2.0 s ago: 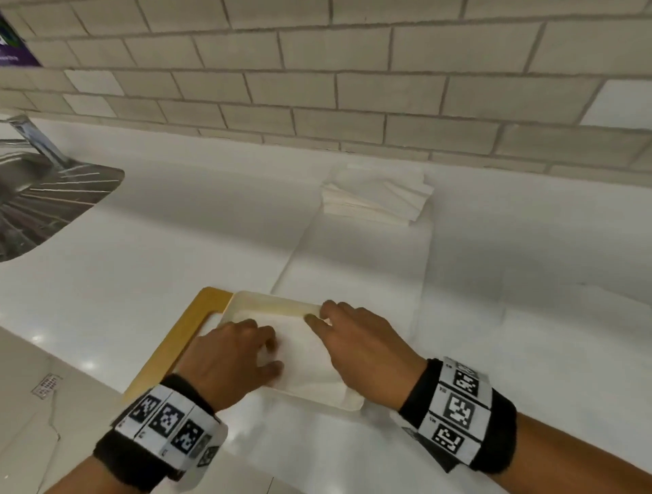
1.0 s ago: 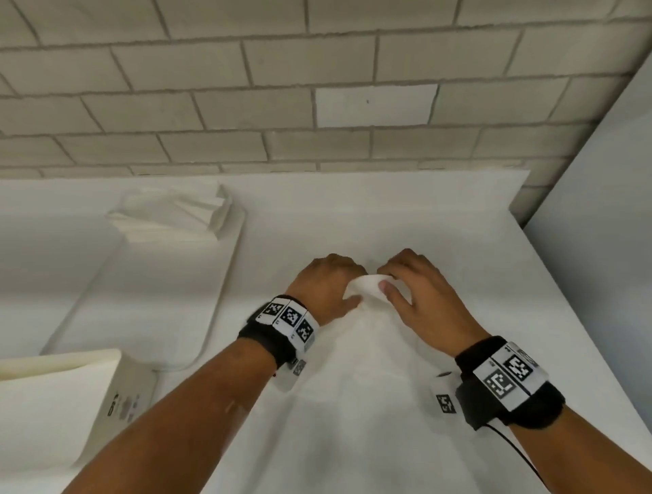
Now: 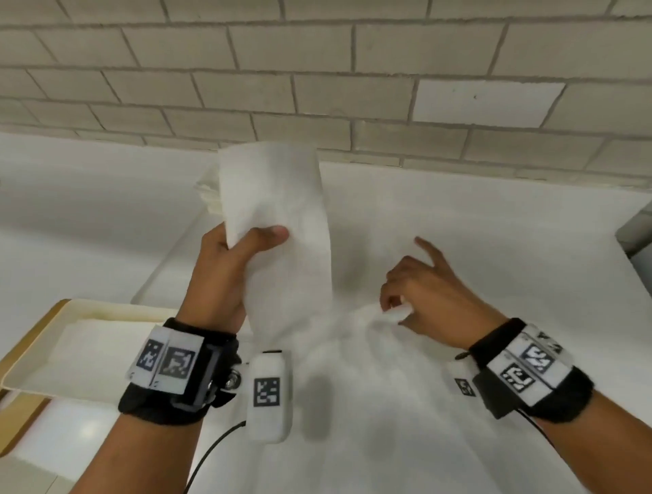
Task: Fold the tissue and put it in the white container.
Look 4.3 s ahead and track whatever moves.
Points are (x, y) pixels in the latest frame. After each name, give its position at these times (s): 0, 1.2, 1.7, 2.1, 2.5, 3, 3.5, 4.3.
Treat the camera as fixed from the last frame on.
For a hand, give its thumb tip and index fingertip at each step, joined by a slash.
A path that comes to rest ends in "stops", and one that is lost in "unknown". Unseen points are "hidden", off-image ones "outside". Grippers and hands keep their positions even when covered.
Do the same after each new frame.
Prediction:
white tissue sheets: (280, 239) (502, 284) (417, 300) (208, 201) (190, 208) (369, 288) (384, 339) (365, 324)
left hand: (288, 235)/(288, 218) (431, 289)/(429, 252) (409, 241)/(425, 245) (193, 192)/(201, 194) (190, 233)/(206, 228) (360, 253)/(361, 244) (377, 303)/(384, 298) (357, 336)/(361, 321)
right hand: (396, 320)/(391, 313) (556, 230)/(566, 210) (416, 278)/(441, 240) (328, 318)/(326, 292) (336, 275)/(337, 266) (402, 272)/(406, 245) (404, 317)/(401, 291) (361, 363)/(361, 327)

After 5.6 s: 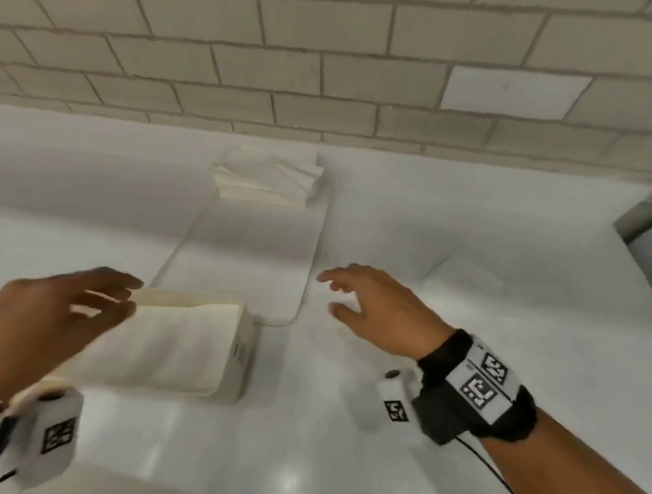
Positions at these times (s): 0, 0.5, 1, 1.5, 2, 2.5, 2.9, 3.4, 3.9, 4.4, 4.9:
white tissue sheets: (479, 306) (479, 306) (482, 263) (536, 246) (483, 219) (482, 277) (523, 262) (584, 172) (475, 323) (495, 301) (617, 304)
left hand: (118, 334)/(120, 304) (444, 298)/(487, 271) (454, 240)/(454, 238) (511, 239)/(498, 233) (448, 183)/(455, 182) (477, 277)/(464, 266) (502, 244)/(498, 232) (541, 181)/(529, 171) (465, 332)/(474, 304) (464, 307)/(479, 286) (558, 316)/(563, 299)
right hand: (330, 302)/(317, 271) (523, 307)/(517, 274) (503, 300)/(496, 276) (525, 247)/(534, 224) (539, 320)/(534, 318) (500, 277)/(500, 267) (555, 244)/(545, 243) (505, 307)/(501, 302) (540, 294)/(536, 297) (538, 320)/(528, 301) (595, 272)/(573, 265)

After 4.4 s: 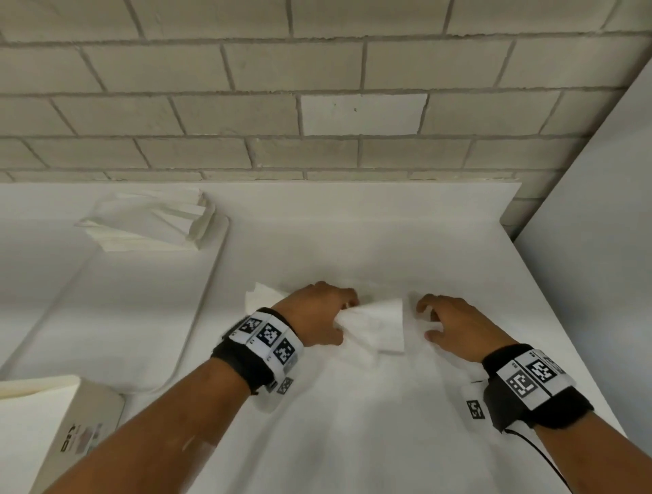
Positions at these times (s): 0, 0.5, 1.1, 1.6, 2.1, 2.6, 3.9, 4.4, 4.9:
white tissue sheets: (362, 326) (395, 334) (284, 260) (368, 304) (368, 316) (356, 338) (336, 345) (263, 310) (318, 354)
left hand: (341, 335)/(358, 309) (375, 346)/(378, 328) (283, 262)/(282, 222) (356, 276)/(316, 184) (353, 282)/(327, 250) (349, 298)/(350, 280) (337, 308)/(342, 310) (262, 298)/(254, 285) (289, 314)/(292, 298)
right hand: (423, 332)/(415, 313) (395, 298)/(377, 292) (383, 317)/(382, 286) (390, 277)/(386, 253) (389, 276)/(382, 263) (383, 290)/(363, 276) (353, 310)/(350, 291) (361, 319)/(380, 292) (334, 340)/(335, 283)

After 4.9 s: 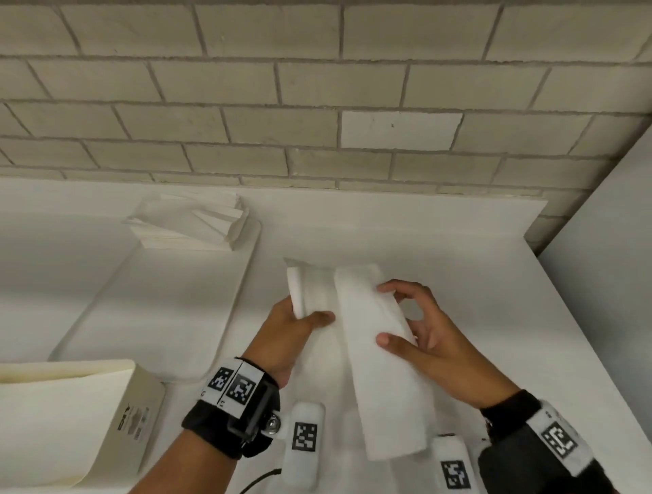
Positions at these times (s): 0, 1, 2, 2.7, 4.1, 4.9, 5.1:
white tissue sheets: (362, 351) (365, 368) (369, 371) (380, 309) (371, 311) (395, 273) (400, 270)
left hand: (329, 313)/(331, 300) (335, 311)/(339, 303) (358, 328)/(369, 342) (358, 307)/(361, 276) (367, 315)/(370, 312) (382, 284)/(386, 281) (378, 296)/(382, 291)
right hand: (379, 339)/(379, 286) (386, 332)/(384, 311) (376, 348)/(377, 310) (381, 318)/(396, 288) (378, 329)/(386, 303) (398, 290)/(406, 276) (400, 288)/(410, 276)

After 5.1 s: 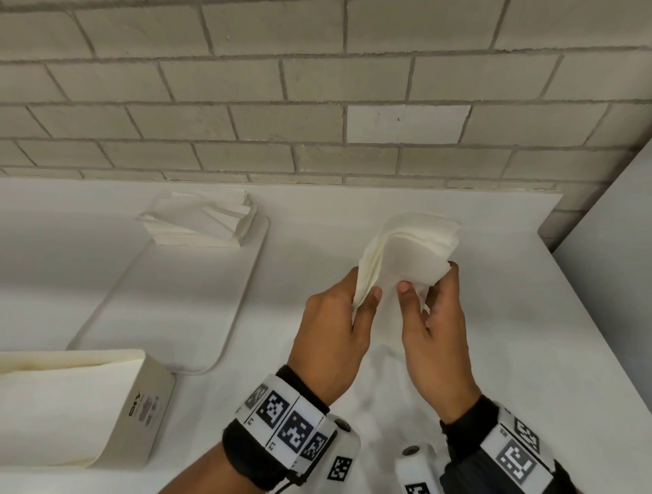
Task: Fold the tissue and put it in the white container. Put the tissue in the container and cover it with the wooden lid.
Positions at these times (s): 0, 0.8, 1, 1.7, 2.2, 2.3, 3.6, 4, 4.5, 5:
white tissue sheets: (405, 265) (319, 265) (183, 258) (138, 401) (161, 407) (153, 405) (143, 398) stops
bunch of folded white tissues: (198, 213) (198, 213) (198, 213) (198, 213) (198, 213) (198, 213) (196, 216) (196, 212) (195, 211) (152, 155)
left hand: (379, 288)/(384, 284) (293, 265)/(302, 253) (46, 248)/(61, 221) outside (17, 428)/(54, 394) (8, 426)/(43, 393) (143, 209)/(138, 203) (143, 203)/(140, 211) (154, 200)/(146, 210) (84, 135)/(98, 131)
right hand: (402, 281)/(411, 268) (337, 301)/(340, 274) (182, 304)/(174, 277) (77, 385)/(29, 361) (70, 457)/(82, 407) (28, 455)/(58, 410) (212, 228)/(225, 214) (211, 222)/(232, 195) (211, 219)/(222, 206) (172, 192)/(182, 197)

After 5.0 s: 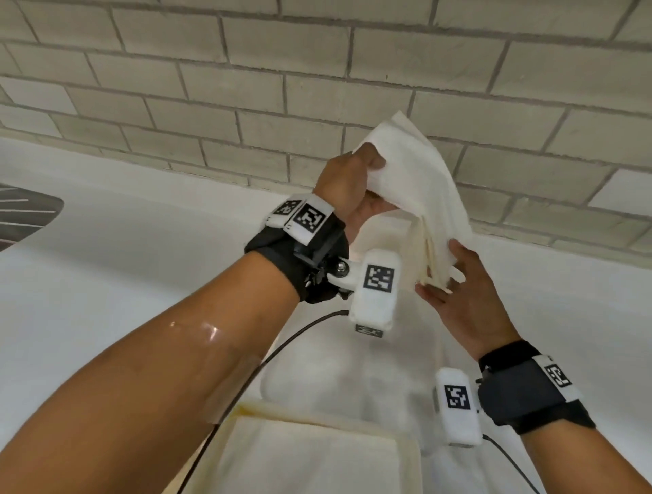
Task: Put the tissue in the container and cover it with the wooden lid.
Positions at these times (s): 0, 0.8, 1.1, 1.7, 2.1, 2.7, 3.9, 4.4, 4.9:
bunch of folded white tissues: (420, 194) outside outside outside outside outside (316, 469) stops
left hand: (383, 167)/(393, 163) (229, 438)/(232, 412) (242, 454)/(249, 394) outside/(228, 459) outside outside/(245, 480) (344, 256)/(347, 241) (347, 227)/(346, 226) (348, 243)/(346, 238)
right hand: (447, 243)/(440, 246) outside/(378, 433) outside/(371, 435) outside/(345, 456) outside/(343, 467) outside/(360, 457) outside outside/(396, 464) outside/(402, 475)

